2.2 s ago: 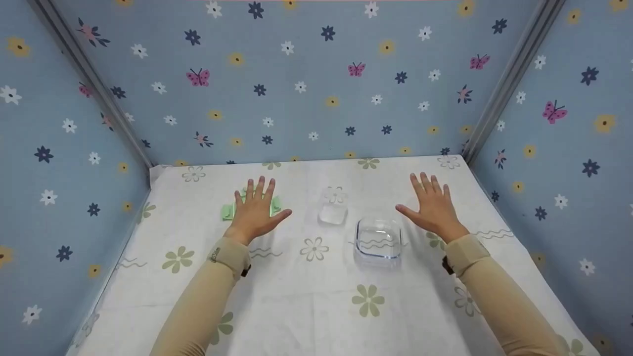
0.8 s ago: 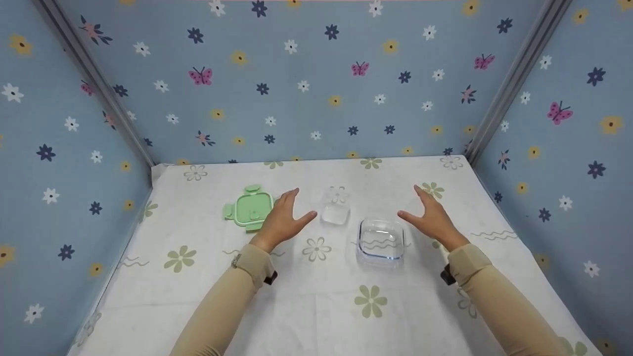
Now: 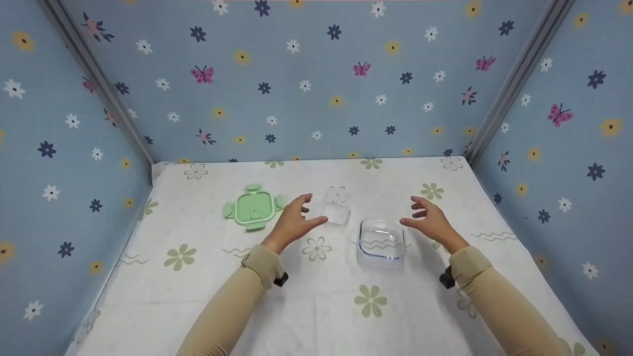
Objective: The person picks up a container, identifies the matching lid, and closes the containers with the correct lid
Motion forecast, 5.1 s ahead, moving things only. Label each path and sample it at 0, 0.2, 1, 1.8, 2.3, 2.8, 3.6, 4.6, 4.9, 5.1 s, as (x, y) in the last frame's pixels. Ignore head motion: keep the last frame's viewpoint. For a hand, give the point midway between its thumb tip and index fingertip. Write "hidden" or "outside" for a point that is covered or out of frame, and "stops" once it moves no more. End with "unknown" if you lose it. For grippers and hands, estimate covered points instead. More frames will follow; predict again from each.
square clear glass container: (381, 242) (381, 242) (381, 242) (381, 242) (381, 242) (380, 242) (381, 242) (374, 242) (365, 242) (359, 242)
left hand: (313, 202) (316, 204) (329, 214) (343, 223) (350, 226) (353, 227) (356, 228) (348, 230) (340, 231) (333, 232)
right hand: (398, 204) (397, 207) (394, 213) (391, 222) (390, 225) (391, 227) (391, 227) (386, 226) (376, 226) (370, 226)

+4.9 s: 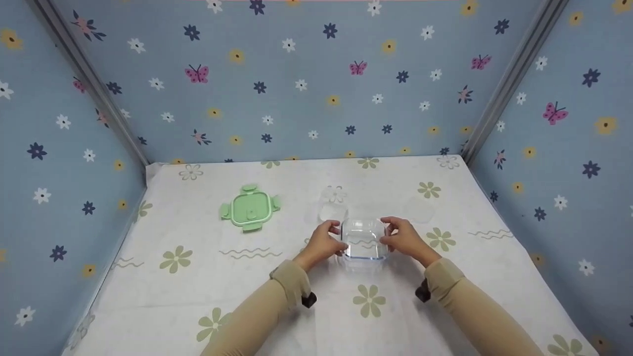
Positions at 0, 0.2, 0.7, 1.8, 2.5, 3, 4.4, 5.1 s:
square clear glass container: (363, 242) (357, 242) (346, 245) (334, 252) stops
left hand: (337, 231) (331, 232) (319, 236) (309, 244) (309, 246) (309, 245) (286, 224) (273, 218)
right hand: (374, 226) (368, 226) (356, 228) (344, 235) stops

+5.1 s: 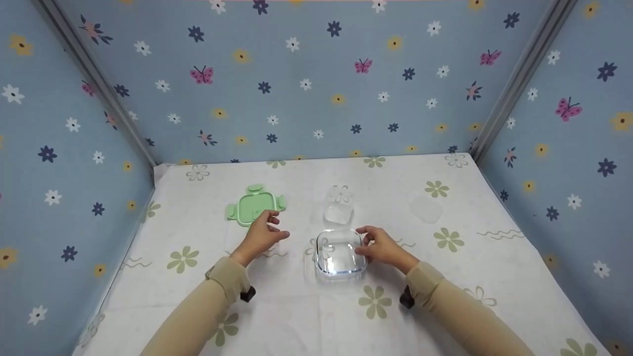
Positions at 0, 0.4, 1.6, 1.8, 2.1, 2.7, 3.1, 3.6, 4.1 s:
left hand: (278, 218) (268, 215) (244, 205) (240, 204) (234, 205) (227, 206) (226, 208) (233, 209) (237, 208)

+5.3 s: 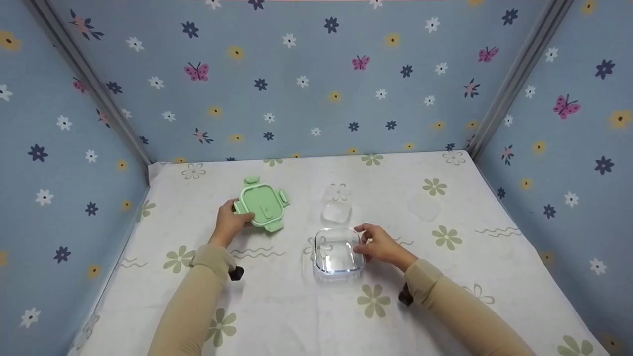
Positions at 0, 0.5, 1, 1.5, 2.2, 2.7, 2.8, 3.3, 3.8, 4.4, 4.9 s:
green lid with locking flaps: (262, 204) (264, 204) (266, 200) (269, 197) (282, 194) (295, 194) (298, 195) (310, 198) (324, 203) (331, 213) (330, 216)
left hand: (242, 202) (244, 204) (246, 201) (249, 199) (261, 197) (273, 196) (276, 197) (287, 200) (299, 205) (308, 213) (308, 215)
right hand: (347, 236) (346, 236) (347, 236) (346, 235) (356, 219) (357, 209) (356, 207) (356, 201) (353, 197) (348, 201) (346, 206)

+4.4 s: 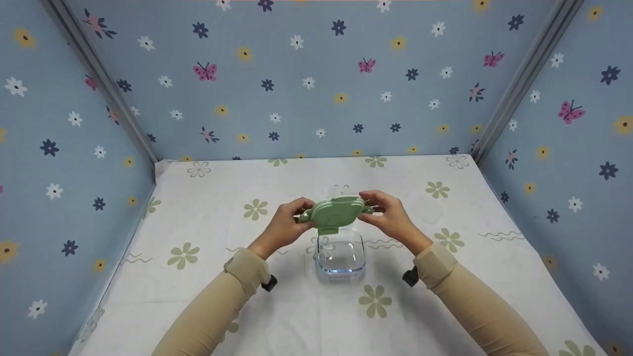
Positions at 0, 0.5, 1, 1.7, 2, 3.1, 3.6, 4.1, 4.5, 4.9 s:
green lid with locking flaps: (335, 213) (334, 216) (333, 220) (334, 220) (335, 221) (336, 222) (340, 231) (341, 241) (341, 246) (340, 250)
right hand: (352, 201) (350, 206) (347, 218) (348, 225) (349, 227) (338, 237) (345, 214) (348, 210) (347, 218) (347, 229)

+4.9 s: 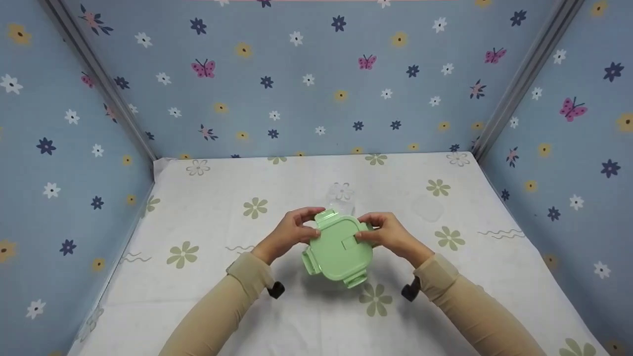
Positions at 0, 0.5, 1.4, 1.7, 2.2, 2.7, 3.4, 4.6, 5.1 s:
left hand: (317, 217) (314, 216) (313, 230) (313, 233) (313, 235) (312, 233) (321, 223) stops

